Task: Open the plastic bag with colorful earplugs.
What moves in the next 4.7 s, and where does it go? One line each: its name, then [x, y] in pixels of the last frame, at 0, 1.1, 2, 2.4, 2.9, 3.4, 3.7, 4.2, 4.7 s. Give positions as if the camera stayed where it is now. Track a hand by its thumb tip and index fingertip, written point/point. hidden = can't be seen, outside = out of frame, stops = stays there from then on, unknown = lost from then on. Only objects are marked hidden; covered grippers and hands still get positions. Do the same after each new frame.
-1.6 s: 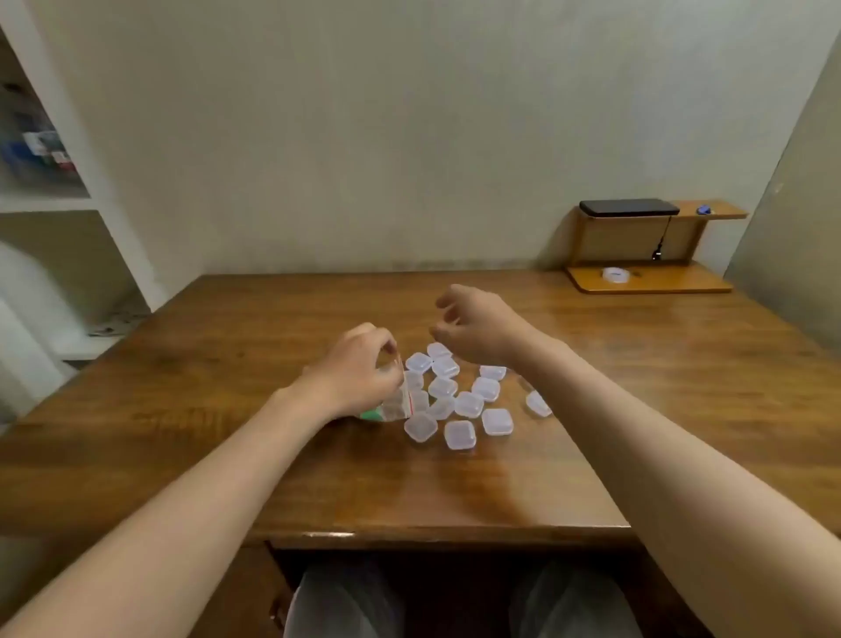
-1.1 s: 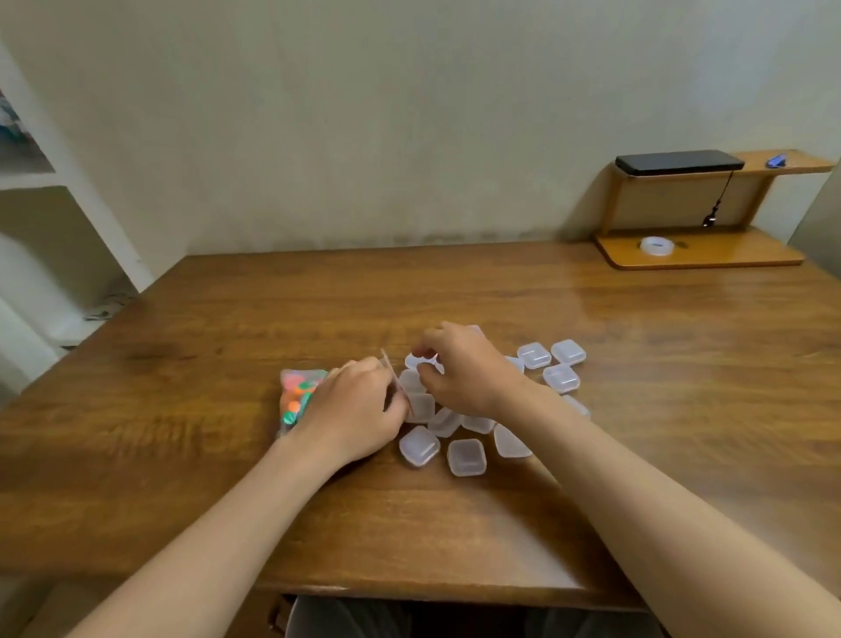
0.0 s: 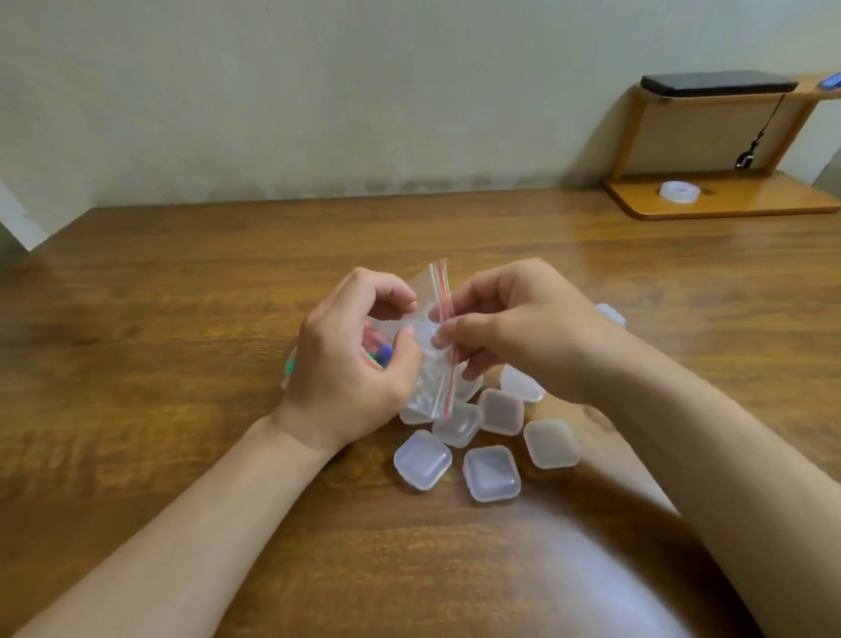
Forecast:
clear zip bag of colorful earplugs: [415, 349] [437, 369] [439, 365] [434, 374] [432, 374] [410, 355] [424, 339] [422, 350] [414, 342]
left hand: [408, 324]/[408, 300] [441, 332]/[422, 363] [454, 343]/[433, 360] [443, 337]/[431, 371] [427, 333]/[411, 361] [364, 300]/[354, 334] [427, 359]/[412, 272] [447, 398]/[423, 288] [416, 381]/[394, 309]
right hand: [448, 335]/[438, 332] [452, 319]/[448, 334] [442, 330]/[447, 352] [438, 329]/[445, 354] [429, 338]/[449, 367] [480, 315]/[499, 338] [489, 307]/[510, 334] [430, 317]/[455, 347] [479, 263]/[472, 300]

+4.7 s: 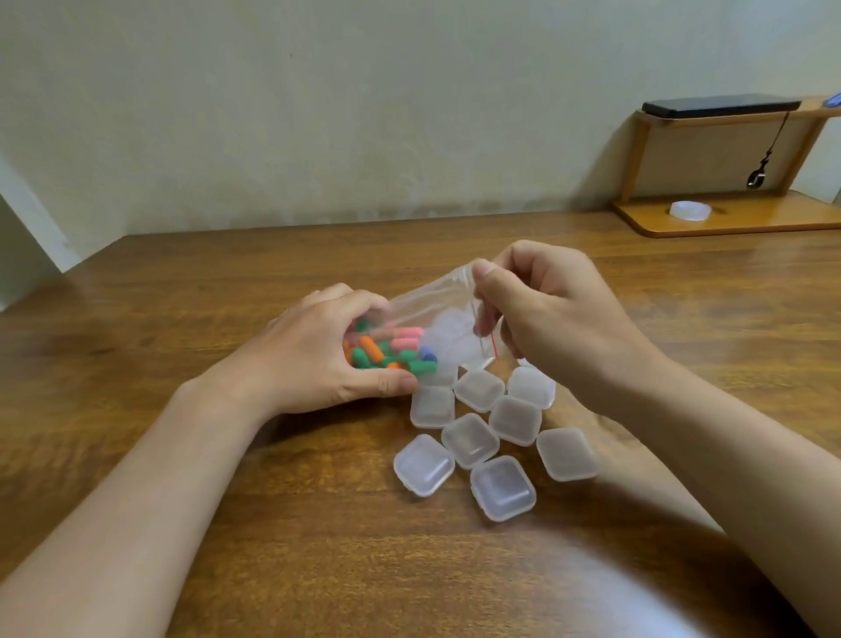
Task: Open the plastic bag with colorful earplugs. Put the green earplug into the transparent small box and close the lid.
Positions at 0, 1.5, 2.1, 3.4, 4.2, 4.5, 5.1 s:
clear zip bag of colorful earplugs: [414, 335] [381, 340] [306, 344] [306, 344] [368, 368] [365, 372] [373, 366]
small transparent hinged box: hidden [491, 312] [454, 319] [397, 291] [378, 323] [384, 325] [385, 314]
left hand: [419, 383]/[399, 316] [360, 382]/[379, 290] [456, 328]/[448, 308] [366, 248]/[380, 236] [358, 293]/[379, 294] [363, 297]/[382, 296] [357, 266]/[371, 260]
right hand: [481, 262]/[475, 299] [484, 324]/[489, 303] [469, 313]/[453, 299] [451, 324]/[427, 278] [422, 353]/[416, 367] [415, 345]/[416, 360] [468, 314]/[459, 312]

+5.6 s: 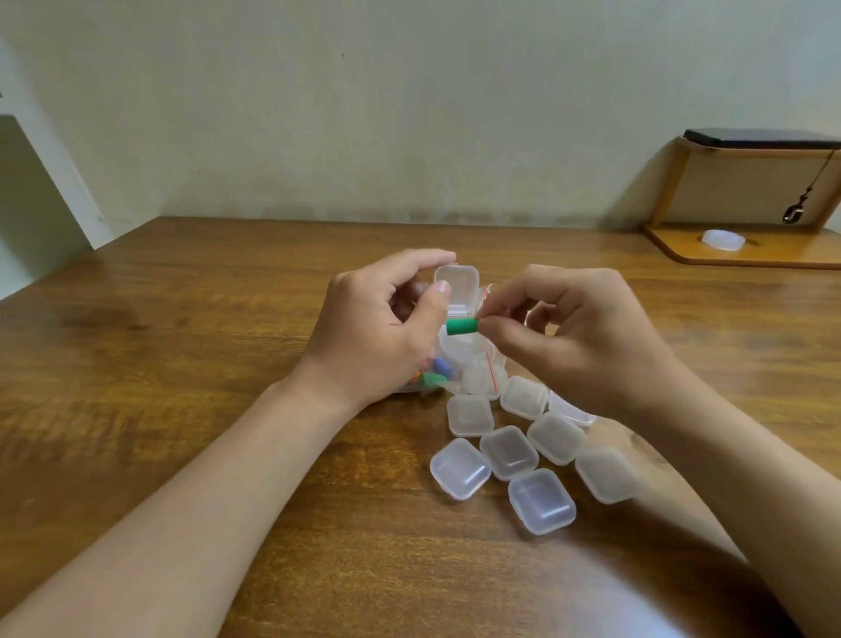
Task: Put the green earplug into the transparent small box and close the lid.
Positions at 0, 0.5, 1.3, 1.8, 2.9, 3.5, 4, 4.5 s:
clear zip bag of colorful earplugs: [444, 366] [444, 366] [417, 371] [416, 374] [423, 372] stops
small transparent hinged box: [457, 309] [469, 310] [424, 317] [426, 321] [422, 318] [436, 315] [450, 302] [459, 304]
green foam earplug: [461, 326] [467, 324] [429, 321] [431, 325] [429, 321] [445, 313] [458, 302] [464, 304]
green foam earplug: hidden hidden hidden hidden [471, 341] [453, 328] stops
left hand: [441, 281]/[454, 249] [463, 302]/[473, 256] [420, 312]/[419, 295] [421, 317]/[420, 300] [422, 309]/[419, 292] [439, 306]/[419, 297] [454, 305]/[436, 284] [459, 313]/[452, 284]
right hand: [484, 326]/[477, 323] [485, 329]/[484, 322] [453, 368]/[454, 375] [452, 370]/[465, 396] [477, 340]/[469, 334] [459, 315]/[459, 318] [462, 311]/[476, 317] [469, 321]/[474, 289]

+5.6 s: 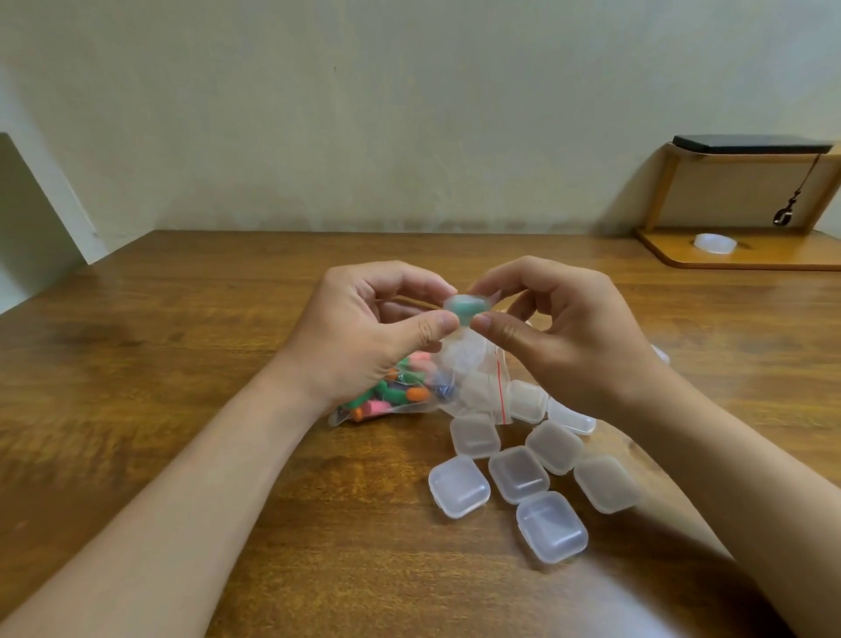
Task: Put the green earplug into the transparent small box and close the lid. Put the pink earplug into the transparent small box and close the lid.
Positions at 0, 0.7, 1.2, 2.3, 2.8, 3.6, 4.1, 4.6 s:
clear zip bag of colorful earplugs: [423, 389] [423, 389] [423, 389] [421, 420] [419, 427] [419, 427] [419, 427] [408, 424]
small transparent hinged box: [467, 309] [371, 300] [374, 319] hidden hidden hidden hidden hidden
green foam earplug: [465, 305] [373, 298] [375, 316] hidden hidden hidden hidden hidden
green foam earplug: [467, 313] [370, 304] [374, 323] hidden hidden hidden hidden hidden
small transparent hinged box: hidden hidden hidden [517, 333] [493, 307] [480, 314] [460, 317] [431, 320]
left hand: [451, 325]/[454, 298] [364, 304]/[376, 285] [362, 320]/[377, 304] [444, 357]/[436, 385] [441, 317]/[439, 327] [470, 324]/[463, 312] [422, 273]/[436, 256] [394, 283]/[413, 283]
right hand: [474, 321]/[471, 298] [486, 310]/[470, 279] [491, 317]/[470, 298] [525, 341]/[502, 311] [496, 304]/[485, 289] [475, 334]/[463, 295] [492, 361]/[446, 285] [492, 396]/[491, 393]

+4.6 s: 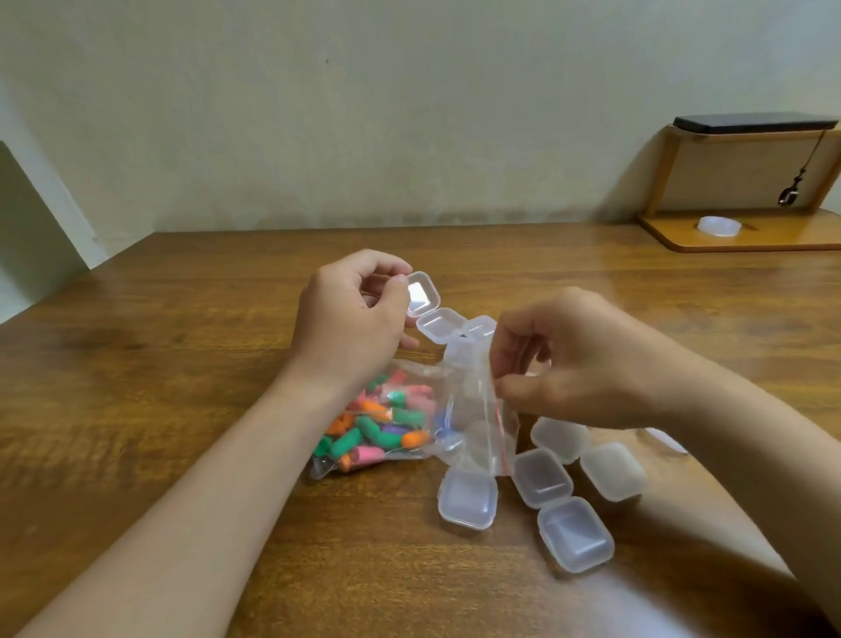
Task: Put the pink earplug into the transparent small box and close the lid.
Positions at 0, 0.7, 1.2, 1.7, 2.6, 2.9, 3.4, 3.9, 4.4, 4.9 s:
small transparent hinged box: [432, 313] [432, 312] [434, 314] [435, 313] [427, 300] [452, 294] [465, 299] [429, 293] [410, 307] [409, 307]
pink foam earplug: hidden hidden hidden hidden [494, 303] [477, 302] [471, 315] [438, 291] [419, 304] [418, 306]
left hand: [394, 277]/[413, 277] [401, 290]/[413, 267] [405, 294]/[414, 267] [405, 292]/[415, 268] [398, 277]/[408, 244] [437, 288]/[447, 237] [457, 301]/[458, 240] [438, 294]/[432, 267] [415, 302]/[412, 285] [414, 301]/[411, 285]
right hand: [496, 388]/[494, 384] [444, 390]/[455, 404] [431, 396]/[441, 407] [424, 394]/[440, 408] [503, 306]/[497, 300] [482, 306]/[485, 299] [474, 320]/[471, 304] [507, 309]/[501, 310] [457, 352]/[503, 397] [456, 382]/[449, 394]

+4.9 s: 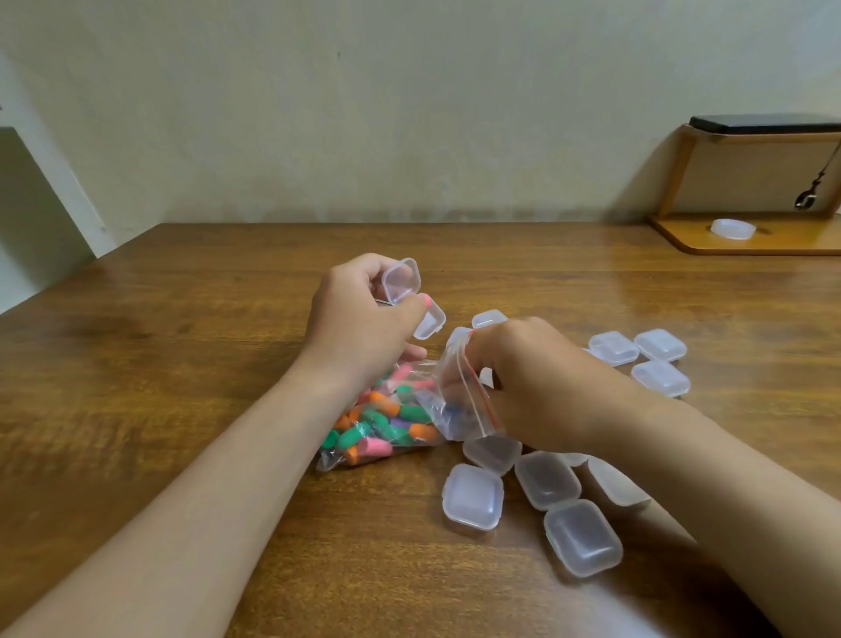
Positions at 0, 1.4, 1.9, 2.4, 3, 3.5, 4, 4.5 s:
clear zip bag of colorful earplugs: [410, 408] [403, 413] [427, 398] [438, 401] stops
small transparent hinged box: [417, 303] [414, 308] [410, 297] [444, 273] [457, 282] [466, 294] [486, 284] [482, 278]
pink foam earplug: [426, 301] [425, 306] [420, 290] [452, 265] [474, 276] [482, 292] [487, 288] [482, 281]
pink foam earplug: hidden hidden [501, 315] [503, 282] [477, 300] [485, 311] [492, 303] [487, 285]
left hand: [422, 296]/[419, 280] [417, 298]/[412, 287] [414, 288]/[411, 279] [450, 276]/[435, 248] [468, 285]/[462, 270] [485, 308]/[478, 273] [496, 341]/[490, 242] [482, 286]/[488, 263]
right hand: [463, 379]/[456, 392] [456, 361]/[470, 371] [492, 319]/[496, 298] [500, 290]/[506, 276] [487, 304]/[486, 289] [491, 301]/[482, 280] [506, 292]/[497, 285] [505, 284]/[487, 243]

